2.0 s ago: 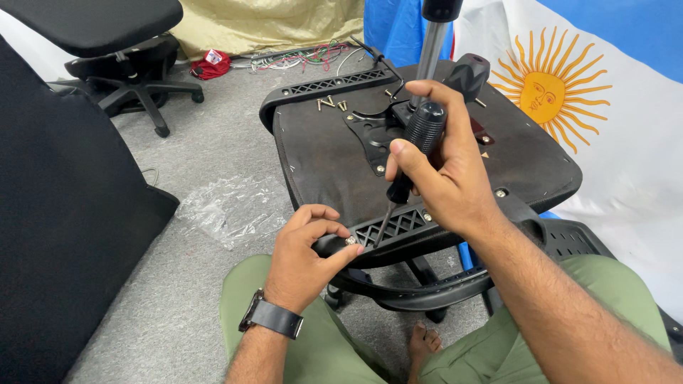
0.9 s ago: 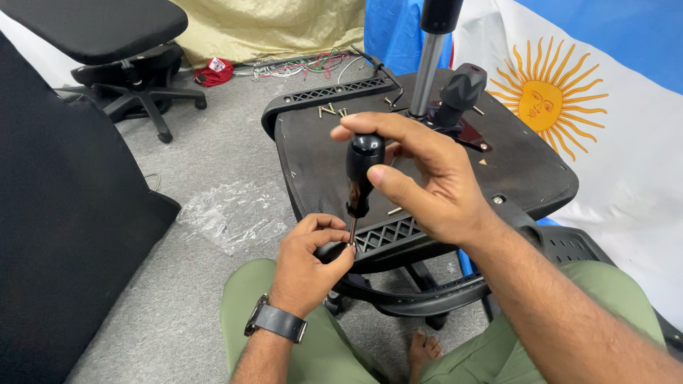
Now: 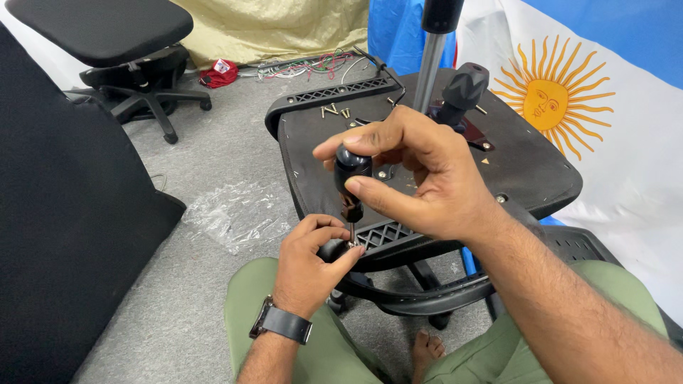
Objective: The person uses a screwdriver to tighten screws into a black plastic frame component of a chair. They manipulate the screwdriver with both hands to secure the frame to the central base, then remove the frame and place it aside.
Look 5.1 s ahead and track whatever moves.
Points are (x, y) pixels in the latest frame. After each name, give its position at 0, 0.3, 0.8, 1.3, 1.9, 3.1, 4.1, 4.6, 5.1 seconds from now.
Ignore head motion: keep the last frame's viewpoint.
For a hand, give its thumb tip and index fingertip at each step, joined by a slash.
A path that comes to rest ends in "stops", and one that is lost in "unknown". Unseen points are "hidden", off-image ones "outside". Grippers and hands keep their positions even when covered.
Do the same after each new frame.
black-handled screwdriver: (352, 192) (357, 191) (359, 192) (358, 192) (357, 193) (361, 194) (357, 193) (361, 192) (365, 188)
right hand: (360, 192)/(374, 163) (356, 186)/(384, 157) (352, 176)/(391, 152) (357, 188)/(385, 161) (339, 188)/(378, 157) (349, 186)/(390, 156) (361, 183)/(391, 165) (348, 185)/(388, 156) (349, 172)/(391, 149)

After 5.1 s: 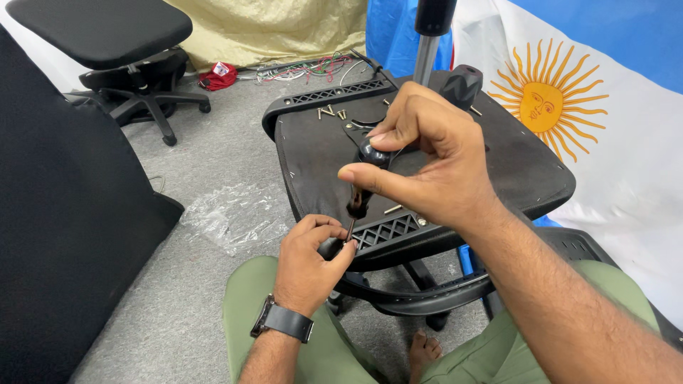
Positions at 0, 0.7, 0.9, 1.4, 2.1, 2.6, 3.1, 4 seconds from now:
right hand: (347, 171)/(388, 149) (367, 163)/(390, 153) (349, 173)/(395, 149) (346, 170)/(388, 149) (348, 178)/(382, 155) (344, 170)/(374, 155) (344, 168)/(379, 153) (341, 174)/(365, 152)

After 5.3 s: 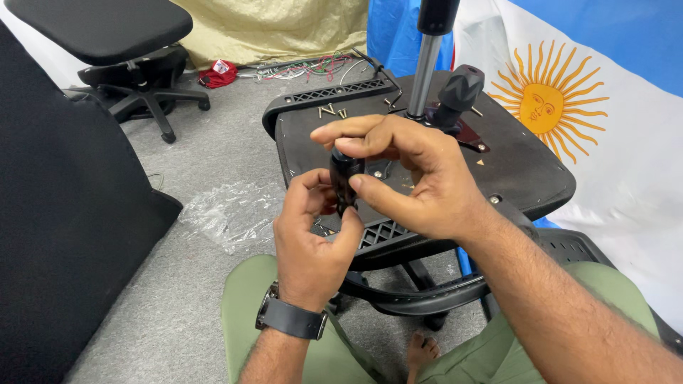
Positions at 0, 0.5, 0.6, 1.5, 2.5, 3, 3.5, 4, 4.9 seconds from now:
black-handled screwdriver: (346, 190) (358, 185) (353, 188) (362, 182) (352, 183) stops
left hand: (355, 208)/(333, 174) (360, 202)/(333, 164) (366, 205)/(340, 169) (367, 196)/(343, 167) (357, 193)/(317, 151) (358, 193)/(321, 157) (360, 193)/(341, 152) (360, 196)/(335, 162) (353, 196)/(324, 161)
right hand: (348, 188)/(350, 157) (360, 171)/(367, 147) (361, 182)/(366, 151) (360, 175)/(385, 154) (355, 177)/(365, 148) (354, 184)/(364, 156) (343, 178)/(358, 148) (339, 190)/(362, 156) (345, 178)/(358, 146)

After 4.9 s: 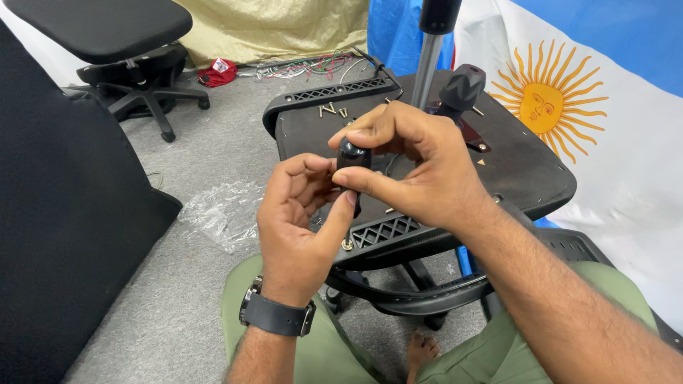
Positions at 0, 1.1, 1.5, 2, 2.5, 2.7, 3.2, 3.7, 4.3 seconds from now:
left hand: (353, 196)/(325, 160) (365, 196)/(332, 164) (354, 186)/(324, 164) (351, 191)/(319, 159) (362, 188)/(346, 156) (360, 188)/(352, 151) (353, 184)/(336, 161) (361, 190)/(343, 154) (349, 190)/(330, 175)
right hand: (345, 178)/(358, 146) (321, 182)/(373, 154) (337, 187)/(361, 156) (351, 182)/(340, 136) (338, 180)/(363, 147) (346, 175)/(361, 142) (335, 181)/(337, 141) (343, 173)/(382, 145) (336, 187)/(347, 149)

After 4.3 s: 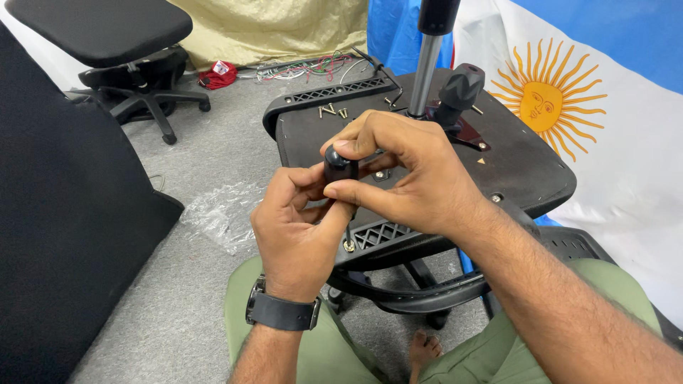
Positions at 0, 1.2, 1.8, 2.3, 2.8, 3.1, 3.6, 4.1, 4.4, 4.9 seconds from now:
left hand: (349, 190)/(329, 176) (349, 183)/(324, 172) (360, 188)/(336, 174) (349, 187)/(325, 155) (340, 189)/(329, 153) (356, 187)/(331, 178) (352, 190)/(328, 180) (352, 192)/(341, 160) stops
right hand: (335, 188)/(346, 150) (342, 187)/(316, 142) (329, 186)/(354, 146) (333, 178)/(357, 144) (321, 162)/(365, 154) (334, 159)/(367, 144) (345, 190)/(324, 134) (333, 187)/(343, 140) (322, 186)/(351, 150) (321, 183)/(351, 143)

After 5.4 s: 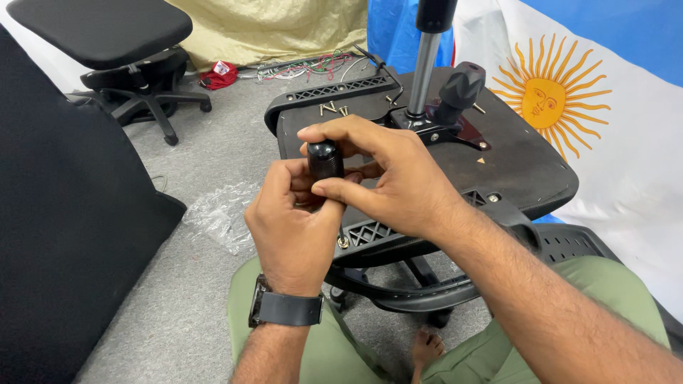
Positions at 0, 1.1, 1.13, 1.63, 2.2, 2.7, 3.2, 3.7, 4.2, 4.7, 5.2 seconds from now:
black-handled screwdriver: (330, 181) (345, 180) (346, 181) (400, 153) (555, 128) (547, 130) (530, 140) (526, 145) (529, 143) (515, 151) (530, 149)
left hand: (342, 179)/(318, 173) (339, 192)/(342, 169) (340, 192)/(343, 168) (397, 168)/(390, 132) (464, 239)/(466, 177) (448, 228)/(463, 183) (437, 231)/(459, 189) (436, 232)/(460, 189) (433, 230)/(459, 202) stops
right hand: (319, 190)/(304, 132) (324, 172)/(351, 142) (323, 170)/(353, 143) (387, 147)/(408, 99) (553, 119)/(582, 69) (543, 119)/(574, 69) (520, 124)/(564, 101) (513, 126)/(565, 112) (544, 112)/(559, 101) (502, 133)/(549, 123) (536, 106)/(537, 94)

